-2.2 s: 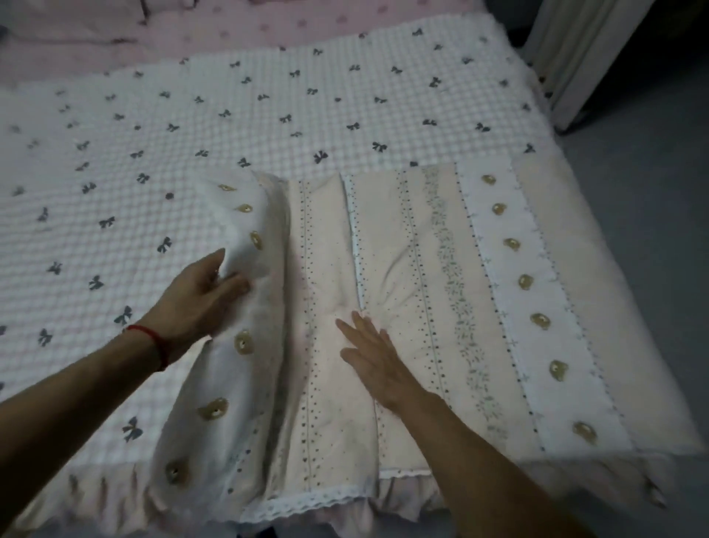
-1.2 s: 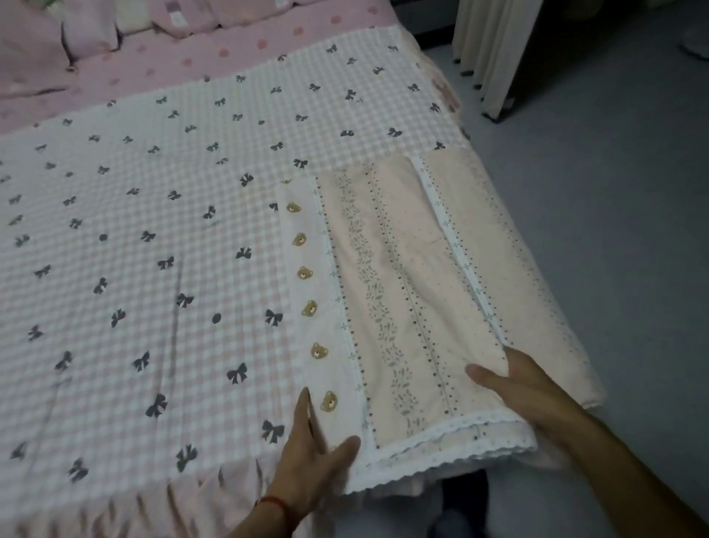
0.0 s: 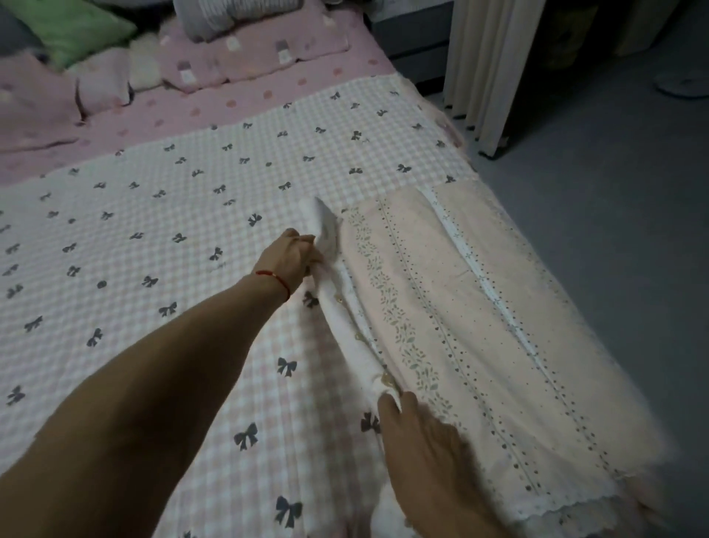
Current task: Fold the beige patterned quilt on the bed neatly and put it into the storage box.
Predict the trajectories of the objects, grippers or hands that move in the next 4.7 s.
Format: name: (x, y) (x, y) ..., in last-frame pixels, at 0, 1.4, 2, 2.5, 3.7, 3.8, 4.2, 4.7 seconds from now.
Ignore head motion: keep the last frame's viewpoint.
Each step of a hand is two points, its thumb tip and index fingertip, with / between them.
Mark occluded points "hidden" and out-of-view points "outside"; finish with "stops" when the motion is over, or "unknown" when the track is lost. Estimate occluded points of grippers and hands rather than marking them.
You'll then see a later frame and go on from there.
beige patterned quilt: (465, 349) hidden outside outside (97, 423) (107, 453) (173, 429) (214, 357)

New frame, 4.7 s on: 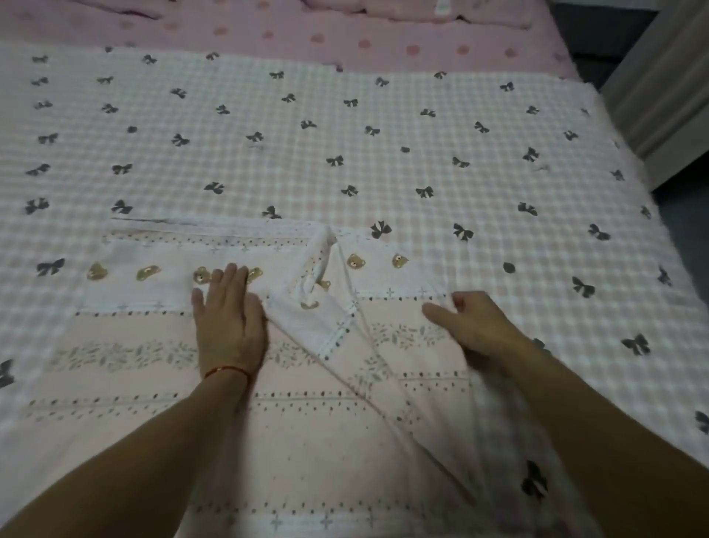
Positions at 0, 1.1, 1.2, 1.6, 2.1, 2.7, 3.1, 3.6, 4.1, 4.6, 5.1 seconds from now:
beige patterned quilt: (277, 399) (289, 409) (290, 409) (285, 457) (285, 457) (302, 448) (295, 456) outside outside (250, 439) (258, 412)
left hand: (249, 292)/(242, 268) (260, 302)/(245, 269) (261, 303)/(245, 270) (263, 304)/(248, 267) (243, 407)/(244, 350) outside outside outside unknown
right hand: (424, 298)/(437, 304) (416, 279)/(437, 250) (450, 253)/(461, 235) (408, 374)/(425, 322) (496, 475)/(502, 384) outside outside outside unknown

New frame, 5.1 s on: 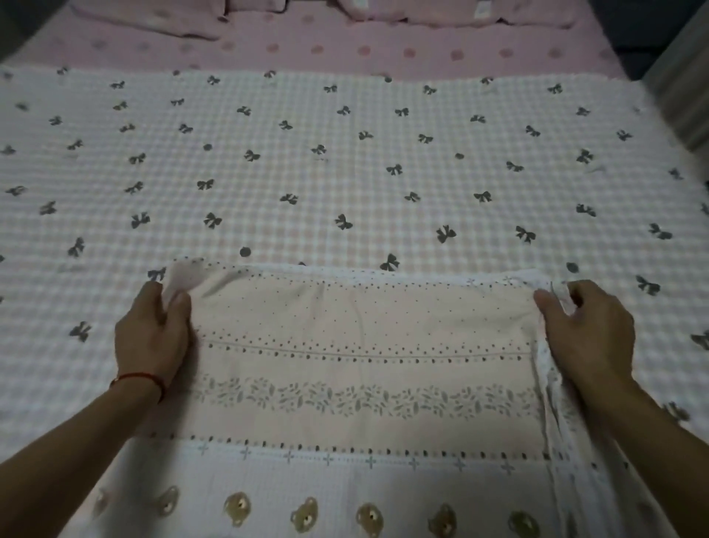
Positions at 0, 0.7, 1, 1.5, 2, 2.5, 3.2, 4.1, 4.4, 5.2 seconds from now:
beige patterned quilt: (360, 399) (342, 401) (342, 401) (342, 401) (357, 399) (371, 415) (353, 394) (265, 395) (266, 389) (430, 529)
left hand: (180, 293)/(165, 317) (293, 319)/(283, 282) outside/(486, 483) (496, 478)/(578, 439) (530, 518)/(577, 446) outside outside/(382, 467) (180, 379)/(186, 366) (184, 380)/(159, 359) outside/(346, 439)
right hand: (543, 287)/(561, 294) (526, 346)/(539, 309) (537, 513)/(588, 457) outside/(642, 525) (615, 456)/(570, 454) (623, 515)/outside (530, 452)/(576, 454) (87, 505)/(150, 450) (279, 436)/(343, 394) outside

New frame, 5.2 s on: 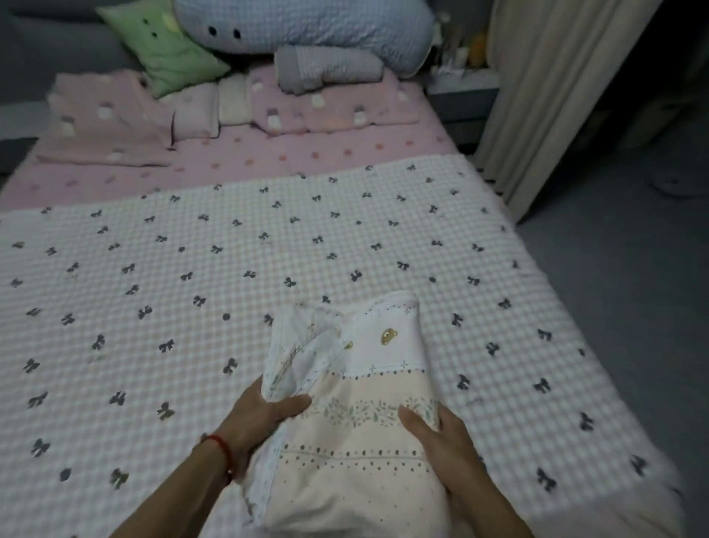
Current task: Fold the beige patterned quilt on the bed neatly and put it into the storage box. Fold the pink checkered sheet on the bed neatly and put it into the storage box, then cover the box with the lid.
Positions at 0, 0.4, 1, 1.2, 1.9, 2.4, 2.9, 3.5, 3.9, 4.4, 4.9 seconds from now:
beige patterned quilt: (349, 410) outside hidden hidden outside outside stops
left hand: (316, 403)/(304, 378) outside unknown
right hand: (400, 408)/(403, 405) outside unknown

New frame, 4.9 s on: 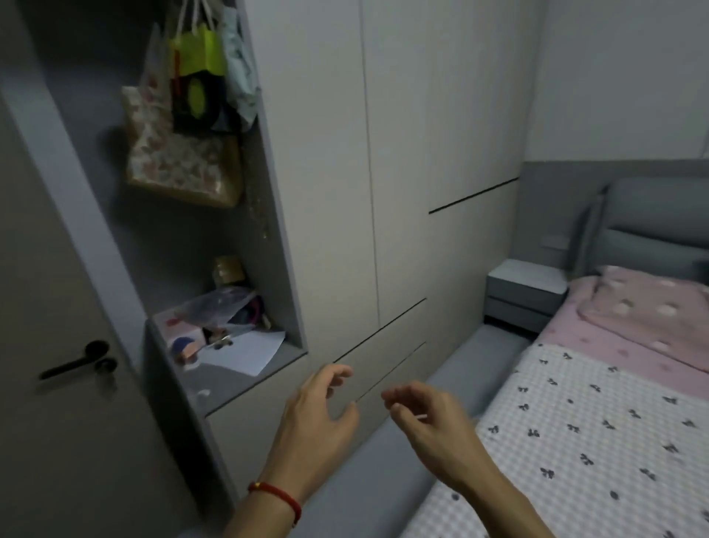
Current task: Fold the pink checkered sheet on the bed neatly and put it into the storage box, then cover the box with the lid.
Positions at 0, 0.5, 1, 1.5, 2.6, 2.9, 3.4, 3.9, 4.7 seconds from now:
pink checkered sheet with bows: (604, 455) (604, 455) (604, 455) (604, 455) (697, 508) (655, 504) outside outside outside
left hand: (354, 404)/(355, 372) (400, 280)/(406, 267) (456, 269)/(461, 262) (521, 314)/(526, 315) (555, 355)/(554, 354) (551, 357)/(548, 357) (505, 433)/(505, 434) (474, 429)/(476, 440) outside
right hand: (393, 407)/(379, 399) (416, 290)/(410, 285) (472, 276)/(470, 273) (544, 332)/(550, 335) (552, 395)/(597, 407) (578, 380)/(582, 394) (534, 435)/(531, 431) (483, 459)/(486, 466) outside

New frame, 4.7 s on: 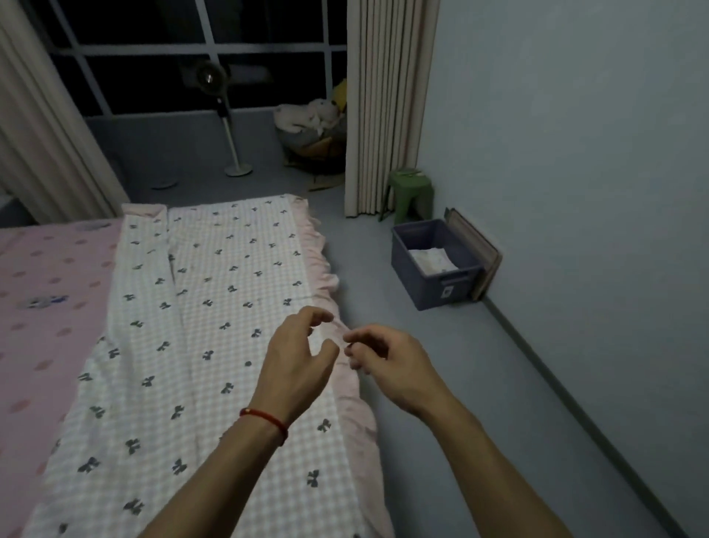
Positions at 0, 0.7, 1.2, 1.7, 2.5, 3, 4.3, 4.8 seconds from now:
pink checkered sheet with bows: (205, 355) (205, 355) (205, 355) (205, 355) (205, 355) (205, 355) (189, 192) (236, 197)
left hand: (331, 338)/(333, 315) (382, 222)/(379, 204) (336, 151)/(329, 140) (299, 124)/(293, 117) (248, 128)/(236, 127) (215, 139)/(200, 141) (178, 193)/(182, 199) (243, 184)/(248, 188)
right hand: (356, 347)/(345, 340) (399, 210)/(389, 209) (343, 148)/(337, 145) (308, 122)/(303, 119) (249, 128)/(246, 130) (216, 143)/(214, 146) (191, 184)/(181, 181) (241, 169)/(235, 175)

